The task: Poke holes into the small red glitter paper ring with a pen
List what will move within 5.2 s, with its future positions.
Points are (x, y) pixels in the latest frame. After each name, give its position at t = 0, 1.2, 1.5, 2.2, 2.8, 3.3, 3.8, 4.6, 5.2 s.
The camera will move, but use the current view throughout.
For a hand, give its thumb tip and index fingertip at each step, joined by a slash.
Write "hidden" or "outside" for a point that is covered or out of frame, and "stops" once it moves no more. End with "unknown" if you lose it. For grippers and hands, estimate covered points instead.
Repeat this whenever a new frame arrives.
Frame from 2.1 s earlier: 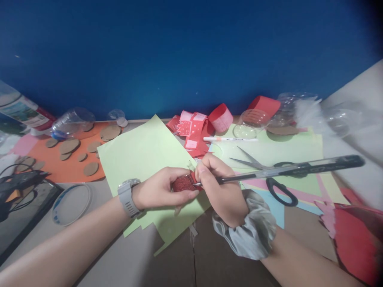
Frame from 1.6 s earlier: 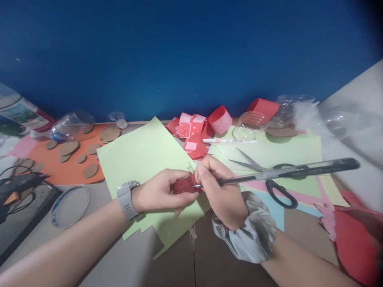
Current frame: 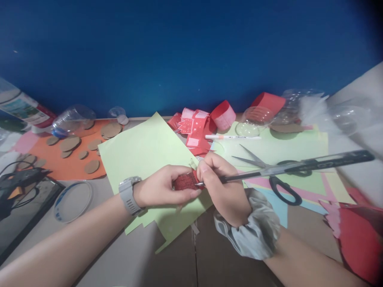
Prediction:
black gel pen: (279, 169) (280, 166) (281, 166) (287, 171) (280, 169) (276, 167) (273, 167) (275, 168) (277, 168)

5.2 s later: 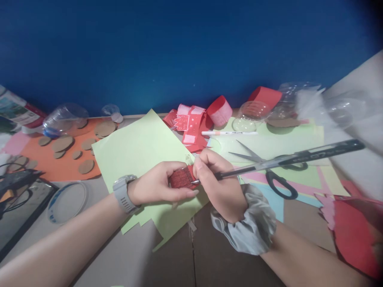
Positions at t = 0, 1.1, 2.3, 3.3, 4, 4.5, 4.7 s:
black gel pen: (273, 163) (267, 158) (267, 158) (267, 159) (263, 158) (294, 183) (292, 190)
small red patterned paper ring: (182, 178) (181, 178) (181, 178) (182, 178) (183, 177) (192, 174) (192, 177)
left hand: (196, 196)/(191, 186) (196, 196)/(190, 187) (196, 197)/(189, 187) (197, 196)/(188, 187) (197, 195)/(188, 186) (195, 178)/(195, 187) (197, 181)/(192, 193)
right hand: (196, 162)/(203, 177) (196, 162)/(203, 177) (197, 162)/(202, 177) (197, 164)/(202, 177) (200, 154)/(205, 174) (215, 151)/(217, 170) (217, 155)/(217, 174)

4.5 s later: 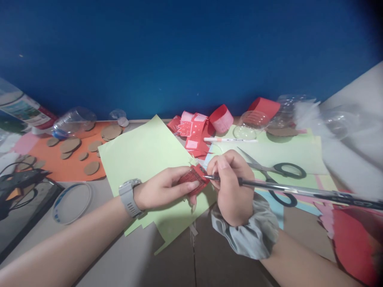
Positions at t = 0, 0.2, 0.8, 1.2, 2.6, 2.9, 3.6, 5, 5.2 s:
black gel pen: (290, 190) (289, 197) (280, 176) (280, 178) (277, 177) (277, 177) (280, 179) stops
small red patterned paper ring: (195, 179) (195, 182) (195, 185) (195, 190) (194, 190) stops
left hand: (198, 183)/(197, 191) (199, 186)/(194, 198) (200, 191)/(197, 199) (200, 186)/(193, 201) (193, 180)/(191, 199) (193, 180)/(191, 200) stops
right hand: (218, 157)/(219, 176) (219, 161)/(219, 179) (208, 158)/(208, 175) (207, 158)/(208, 176) (206, 158)/(206, 176) (205, 158)/(207, 175) (206, 159)/(207, 177) (202, 163)/(206, 179) (203, 163)/(205, 180)

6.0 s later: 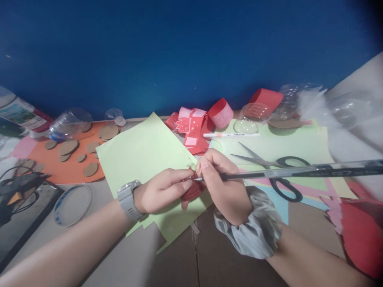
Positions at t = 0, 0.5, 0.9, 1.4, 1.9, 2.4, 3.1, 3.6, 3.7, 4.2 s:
black gel pen: (286, 172) (289, 175) (290, 171) (289, 177) (286, 175) (280, 181) (284, 176) stops
small red patterned paper ring: (192, 191) (192, 191) (193, 190) (188, 183) stops
left hand: (194, 182)/(189, 198) (194, 180)/(191, 198) (194, 180)/(191, 198) (200, 193)/(194, 197) stops

